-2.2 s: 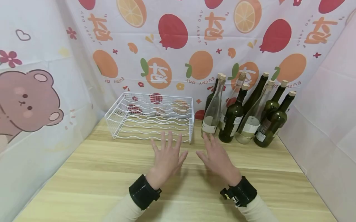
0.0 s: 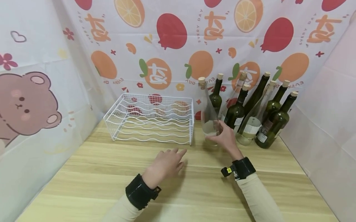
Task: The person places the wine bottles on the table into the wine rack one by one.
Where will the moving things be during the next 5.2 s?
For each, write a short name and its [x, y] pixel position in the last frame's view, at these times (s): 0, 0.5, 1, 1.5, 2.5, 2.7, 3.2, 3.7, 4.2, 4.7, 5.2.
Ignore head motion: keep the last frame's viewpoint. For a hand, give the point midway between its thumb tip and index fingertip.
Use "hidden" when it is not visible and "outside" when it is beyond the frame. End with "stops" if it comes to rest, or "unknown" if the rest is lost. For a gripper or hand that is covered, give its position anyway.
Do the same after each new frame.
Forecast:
clear glass wine bottle: [209, 116] [198, 124] [191, 137] [189, 151] [186, 157] [184, 157] [174, 157] [164, 150] [157, 143] [155, 136] [152, 134]
left hand: [176, 158] [177, 158] [179, 160] [175, 151] [175, 158] [174, 158] [159, 155] [146, 150] [138, 144] [137, 138] [134, 136]
right hand: [201, 130] [199, 138] [199, 147] [195, 152] [193, 156] [189, 157] [197, 155] [199, 161] stops

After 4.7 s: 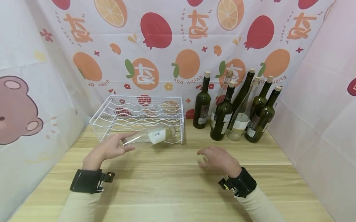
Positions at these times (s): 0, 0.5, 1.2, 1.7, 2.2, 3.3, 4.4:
clear glass wine bottle: [145, 138] [141, 136] [134, 132] [131, 131] [125, 130] [119, 126] [115, 127]
left hand: [126, 140] [123, 138] [115, 136] [112, 135] [106, 134] [102, 132] [97, 138]

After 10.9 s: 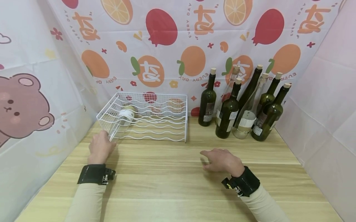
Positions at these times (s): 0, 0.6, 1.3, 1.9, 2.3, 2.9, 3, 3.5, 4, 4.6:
right hand: [192, 162] [193, 162] [193, 163] [193, 162] [193, 161] [193, 161] [193, 161] [193, 162] [193, 162] [200, 154]

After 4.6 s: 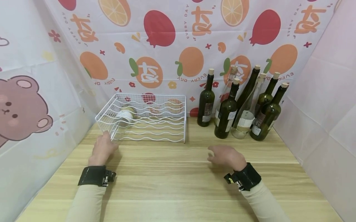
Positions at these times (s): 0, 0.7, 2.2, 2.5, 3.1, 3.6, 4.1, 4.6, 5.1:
dark green wine bottle: [226, 114] [226, 114] [224, 117] [211, 120] [190, 136] [183, 148] [173, 151] [157, 146] [151, 141]
left hand: [101, 144] [103, 143] [132, 131] [152, 132] [171, 138] [174, 149] [161, 151] [143, 146] [137, 143]
right hand: [199, 154] [221, 127] [214, 128] [210, 131] [200, 141] [192, 149] [192, 149] [196, 144] [195, 144]

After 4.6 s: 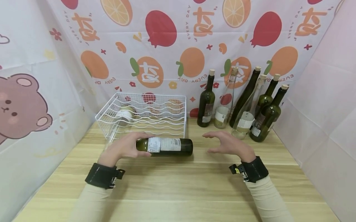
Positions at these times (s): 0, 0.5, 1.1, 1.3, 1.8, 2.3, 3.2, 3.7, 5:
dark green wine bottle: [157, 146] [151, 141] [151, 136] [151, 135] [150, 130] [149, 128] [141, 124] stops
left hand: [143, 146] [137, 143] [136, 138] [137, 137] [136, 133] [134, 131] [127, 132] [124, 131] [122, 140]

